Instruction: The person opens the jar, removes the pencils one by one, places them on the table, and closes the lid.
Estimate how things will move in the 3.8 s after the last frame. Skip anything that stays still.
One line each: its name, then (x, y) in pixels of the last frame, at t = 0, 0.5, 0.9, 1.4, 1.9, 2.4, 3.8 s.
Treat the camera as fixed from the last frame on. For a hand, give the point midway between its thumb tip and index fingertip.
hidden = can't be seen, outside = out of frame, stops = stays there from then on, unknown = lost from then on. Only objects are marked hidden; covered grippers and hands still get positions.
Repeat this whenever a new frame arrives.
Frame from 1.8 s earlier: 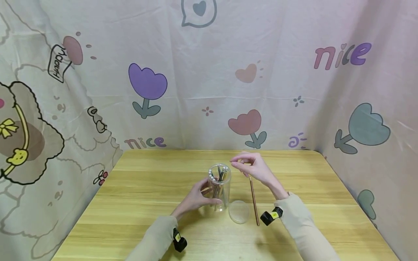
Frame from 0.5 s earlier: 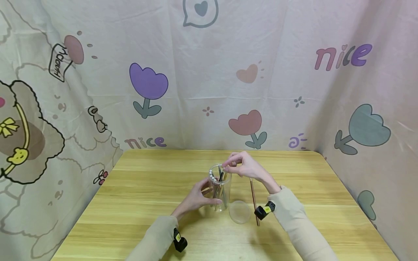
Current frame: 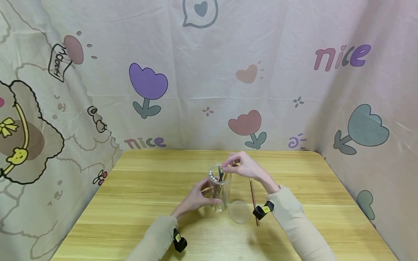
dark navy pencil: (219, 188) (219, 186) (220, 181) (221, 178) (224, 173) (232, 166) (265, 166)
right hand: (216, 171) (217, 166) (220, 160) (223, 155) (227, 155) (240, 148) (276, 146)

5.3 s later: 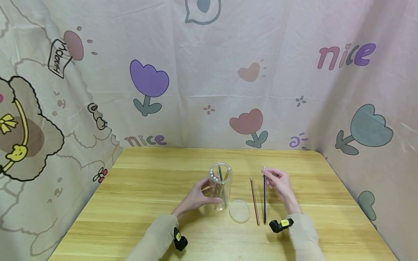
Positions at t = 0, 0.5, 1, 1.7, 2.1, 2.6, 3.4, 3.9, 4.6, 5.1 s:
right hand: (259, 173) (255, 175) (252, 177) (248, 181) (248, 181) (248, 181) (248, 181) (248, 181) (249, 180) (248, 173)

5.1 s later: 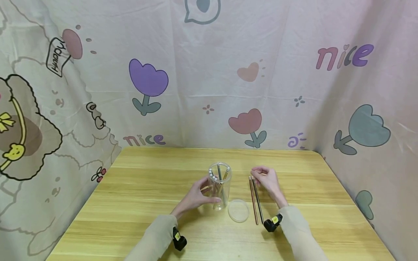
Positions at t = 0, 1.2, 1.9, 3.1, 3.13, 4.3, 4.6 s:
yellow pencil: (221, 188) (221, 188) (222, 187) (224, 182) (224, 181) (237, 168) (246, 164)
right hand: (247, 173) (226, 168) (221, 171) (226, 162) (226, 162) (246, 157) (260, 152)

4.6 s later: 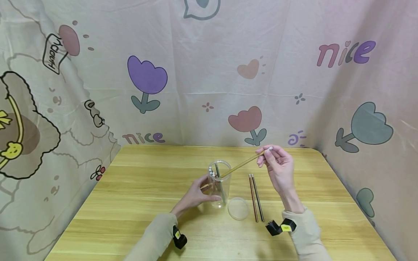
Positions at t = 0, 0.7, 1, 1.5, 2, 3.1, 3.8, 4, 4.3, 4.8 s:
yellow pencil: (246, 162) (265, 159) (270, 163) (272, 181) (274, 193) (265, 196) (262, 197) stops
right hand: (260, 151) (287, 149) (290, 151) (284, 161) (276, 166) (256, 172) (252, 176) stops

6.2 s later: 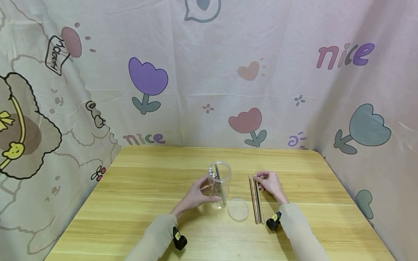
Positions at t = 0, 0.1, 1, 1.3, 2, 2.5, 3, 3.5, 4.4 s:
right hand: (250, 179) (250, 179) (250, 178) (251, 176) (248, 165) (241, 160) (230, 160) (219, 162) (211, 164)

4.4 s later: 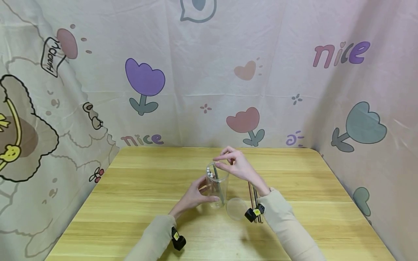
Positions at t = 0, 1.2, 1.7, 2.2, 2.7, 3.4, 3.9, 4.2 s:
green pencil: (219, 184) (220, 186) (220, 186) (220, 186) (220, 184) (221, 179) (226, 171) (233, 166)
right hand: (209, 164) (209, 170) (209, 171) (210, 172) (211, 168) (222, 159) (232, 156) (242, 152)

